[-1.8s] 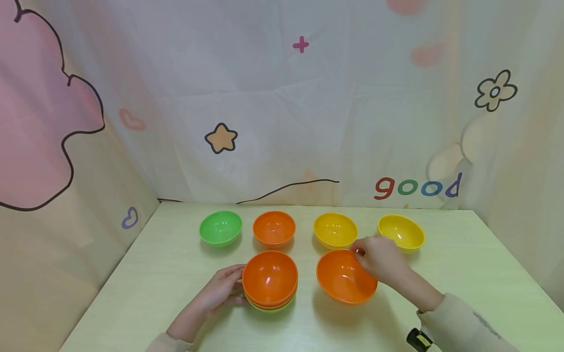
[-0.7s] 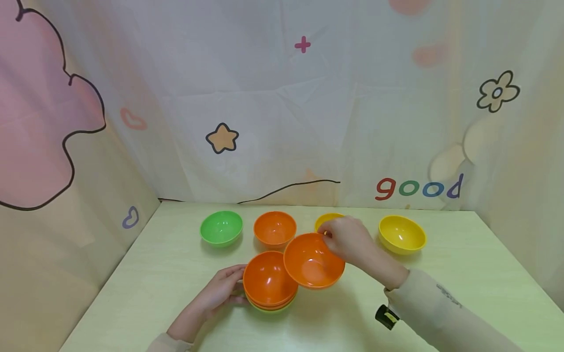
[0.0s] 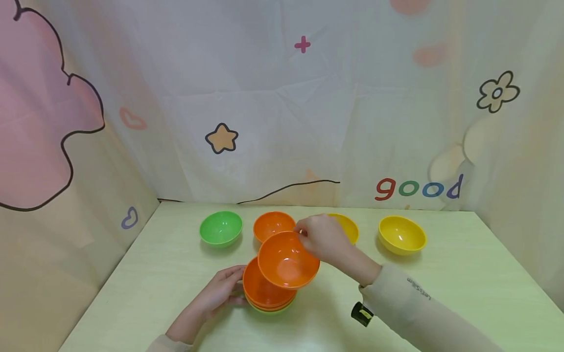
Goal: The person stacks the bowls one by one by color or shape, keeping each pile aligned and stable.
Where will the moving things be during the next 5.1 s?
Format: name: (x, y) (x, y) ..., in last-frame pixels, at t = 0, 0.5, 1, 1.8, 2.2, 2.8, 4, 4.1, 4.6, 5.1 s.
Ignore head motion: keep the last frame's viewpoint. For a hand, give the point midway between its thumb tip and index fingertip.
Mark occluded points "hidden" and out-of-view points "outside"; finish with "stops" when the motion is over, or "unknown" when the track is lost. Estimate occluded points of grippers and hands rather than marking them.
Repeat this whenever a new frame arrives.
orange plastic bowl: (288, 260) (274, 267) (271, 272) stops
right hand: (297, 231) (285, 238) (282, 242) (280, 244) (279, 244) (279, 245) (280, 245) (279, 245) (281, 243) (288, 244)

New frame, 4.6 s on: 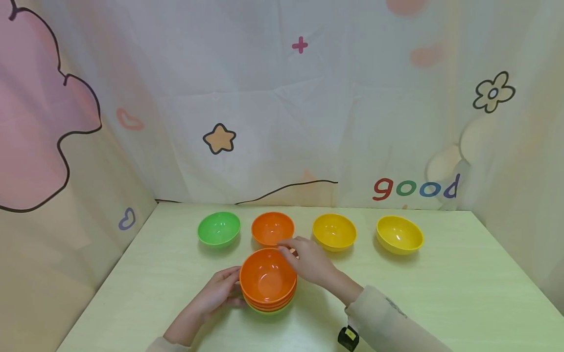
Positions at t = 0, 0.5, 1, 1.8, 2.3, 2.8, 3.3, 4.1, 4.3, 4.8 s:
left hand: (252, 263) (251, 263) (252, 263) (253, 262) (252, 263) (253, 263) (242, 260) (207, 242) (201, 237) (195, 227)
right hand: (279, 243) (286, 244) (290, 247) (291, 257) stops

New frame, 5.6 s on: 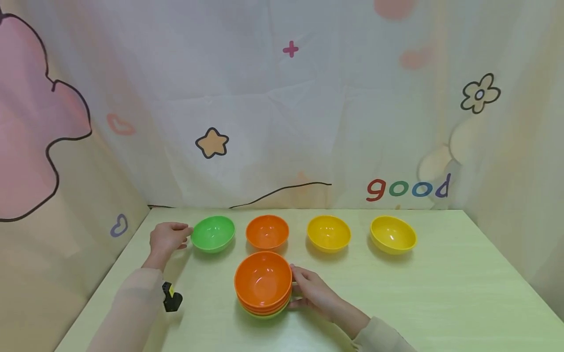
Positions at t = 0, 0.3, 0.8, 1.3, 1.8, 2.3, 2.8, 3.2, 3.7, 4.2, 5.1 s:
green plastic bowl: (213, 234) (213, 234) (213, 234) (213, 234) (213, 234) (212, 235) (211, 238) (212, 237) (216, 236) (220, 236) (229, 242)
left hand: (197, 224) (199, 224) (203, 225) (201, 227) (200, 227) (199, 227) (198, 228) (201, 227) (207, 222) (212, 218) (224, 219)

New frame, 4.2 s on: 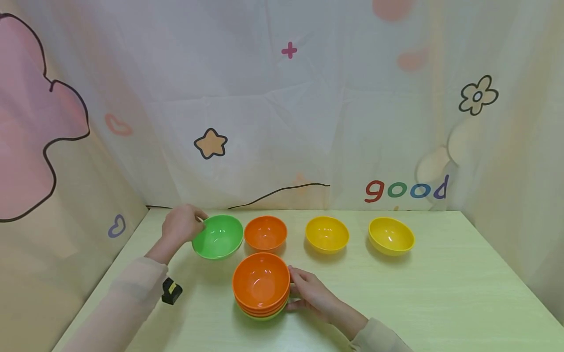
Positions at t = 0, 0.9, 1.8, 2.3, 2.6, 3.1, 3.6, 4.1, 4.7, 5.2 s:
green plastic bowl: (218, 237) (227, 243) (249, 262) (257, 272) (259, 274) stops
left hand: (210, 219) (222, 220) (245, 235) (254, 244) (256, 247) stops

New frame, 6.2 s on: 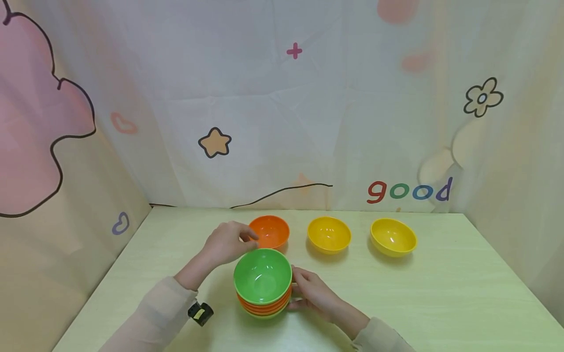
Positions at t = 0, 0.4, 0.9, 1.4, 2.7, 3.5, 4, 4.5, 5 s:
orange plastic bowl: (270, 233) (270, 233) (270, 233) (270, 233) (268, 232) (268, 232) (268, 234) (266, 234) (258, 233)
left hand: (261, 239) (256, 231) (248, 222) (247, 221) (256, 223) (257, 224) (256, 225) (253, 225) (247, 222)

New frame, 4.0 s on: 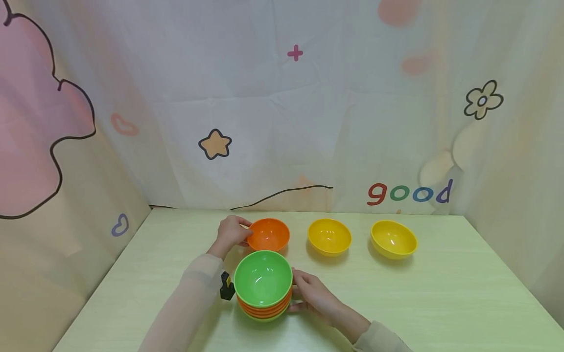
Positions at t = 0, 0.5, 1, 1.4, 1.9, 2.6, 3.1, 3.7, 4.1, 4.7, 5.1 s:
orange plastic bowl: (268, 236) (266, 236) (258, 235) (253, 233) (249, 229) (253, 226) (258, 236) (261, 252) (261, 263) (263, 273) (263, 274)
left hand: (256, 226) (254, 227) (247, 224) (243, 221) (239, 216) (244, 210) (252, 215) (256, 228) (258, 236) (258, 244) (259, 246)

